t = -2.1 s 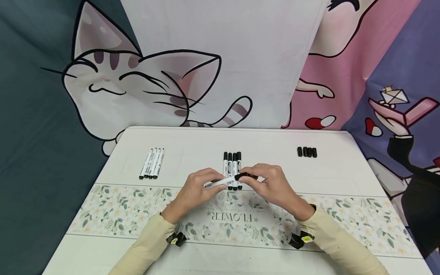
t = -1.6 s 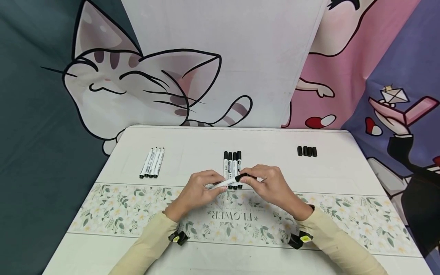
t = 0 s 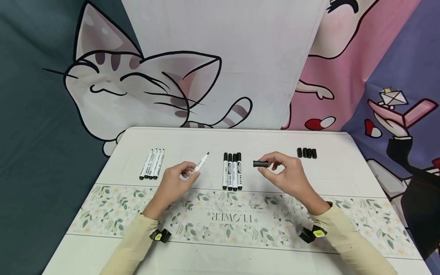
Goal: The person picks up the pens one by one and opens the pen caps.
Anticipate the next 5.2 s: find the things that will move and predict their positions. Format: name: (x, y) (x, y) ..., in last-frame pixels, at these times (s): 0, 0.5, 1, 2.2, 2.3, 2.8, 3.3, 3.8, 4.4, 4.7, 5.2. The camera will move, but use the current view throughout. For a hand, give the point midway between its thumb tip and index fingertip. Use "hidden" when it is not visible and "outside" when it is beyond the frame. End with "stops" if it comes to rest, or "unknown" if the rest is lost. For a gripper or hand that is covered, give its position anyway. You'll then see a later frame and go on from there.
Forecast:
white marker pen: (199, 164) (167, 153) (147, 151) (144, 162) stops
black pen cap: (261, 163) (269, 156) (279, 151) (296, 148) (298, 147) (314, 143) (322, 144) (321, 150) (318, 152) stops
left hand: (197, 171) (163, 157) (144, 155) (140, 163) (140, 163) (138, 157) (158, 158) (183, 166) (206, 168) (214, 167) (224, 168)
right hand: (260, 166) (270, 159) (280, 153) (299, 150) (301, 149) (317, 144) (323, 144) (323, 151) (323, 151) (324, 148) (306, 141)

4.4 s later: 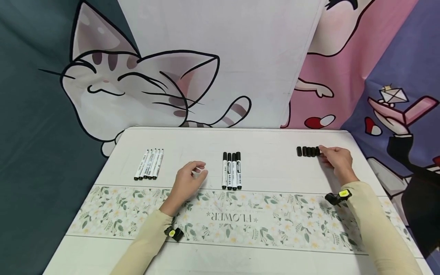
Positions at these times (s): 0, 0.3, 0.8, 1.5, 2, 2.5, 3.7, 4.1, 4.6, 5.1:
black pen cap: (225, 156) (225, 156) (225, 156) (225, 156) (223, 155) (224, 153) (237, 168) (237, 173) (238, 172) (237, 176)
left hand: (205, 168) (213, 167) (223, 168) (225, 170) (222, 171) (217, 170) (219, 178) (219, 178) (224, 181) (222, 182)
right hand: (322, 149) (324, 147) (306, 140) (267, 152) (257, 154) (257, 155) (237, 168) (235, 174) (236, 173) (235, 179)

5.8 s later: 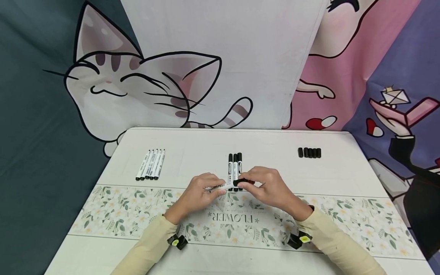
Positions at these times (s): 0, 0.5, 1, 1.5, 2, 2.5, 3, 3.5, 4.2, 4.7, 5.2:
white marker pen: (222, 186) (223, 188) (221, 189) (221, 189) (220, 189) (213, 187) (192, 173) (164, 157) (140, 154) (137, 158) (140, 161)
black pen cap: (241, 182) (241, 183) (240, 184) (240, 186) (240, 186) (248, 177) (257, 170) (262, 163) (268, 161) (274, 158) (282, 155)
left hand: (226, 188) (226, 189) (225, 190) (225, 191) (224, 191) (216, 190) (194, 176) (165, 159) (140, 155) (136, 158) (137, 161)
right hand: (238, 185) (238, 185) (238, 186) (238, 188) (238, 189) (246, 180) (257, 173) (265, 166) (272, 164) (278, 162) (286, 158)

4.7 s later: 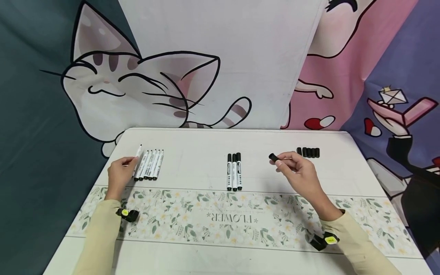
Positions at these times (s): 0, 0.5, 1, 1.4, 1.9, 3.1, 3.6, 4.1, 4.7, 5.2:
black pen cap: (274, 158) (281, 155) (295, 149) (307, 144) (321, 139) (322, 152) (324, 153) stops
left hand: (134, 159) (135, 162) (135, 163) (134, 159) (155, 158) (208, 173) (222, 167) (231, 167) (230, 169) (223, 170)
right hand: (277, 162) (285, 158) (299, 153) (310, 148) (324, 142) (327, 151) (326, 144) (291, 150) (263, 158) (258, 158)

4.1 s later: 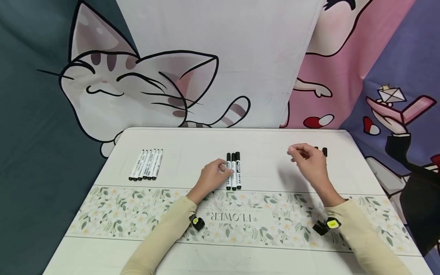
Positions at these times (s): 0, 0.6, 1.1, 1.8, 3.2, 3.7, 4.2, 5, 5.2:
white marker pen: (228, 172) (228, 172) (224, 171) (222, 169) (219, 181) (220, 185) (221, 186) (217, 181) (211, 178)
black pen cap: (228, 157) (228, 157) (228, 156) (233, 156) (240, 178) (241, 183) (242, 184) (248, 177) (251, 173)
left hand: (230, 167) (229, 169) (223, 169) (222, 169) (224, 184) (226, 188) (228, 189) (220, 183) (213, 181)
right hand: (290, 149) (262, 157) (257, 157) (250, 157) (236, 181) (237, 187) (237, 189) (244, 181) (248, 177)

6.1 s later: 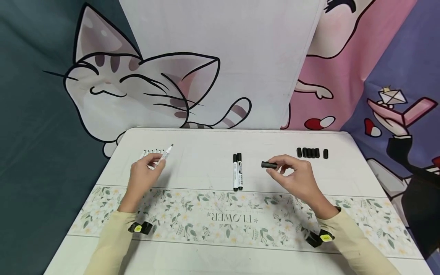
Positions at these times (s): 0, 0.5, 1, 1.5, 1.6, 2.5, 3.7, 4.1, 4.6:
white marker pen: (163, 157) (140, 152) (133, 156) (132, 162) (132, 161) (135, 162) stops
black pen cap: (269, 165) (279, 162) (289, 158) (300, 155) (303, 155) (323, 149) (334, 147) (333, 151) (327, 153)
left hand: (162, 158) (138, 154) (129, 157) (128, 162) (129, 162) (131, 162) (176, 164) (197, 171) (208, 173)
right hand: (269, 168) (281, 165) (290, 160) (302, 157) (305, 157) (325, 151) (338, 148) (336, 151) (334, 152)

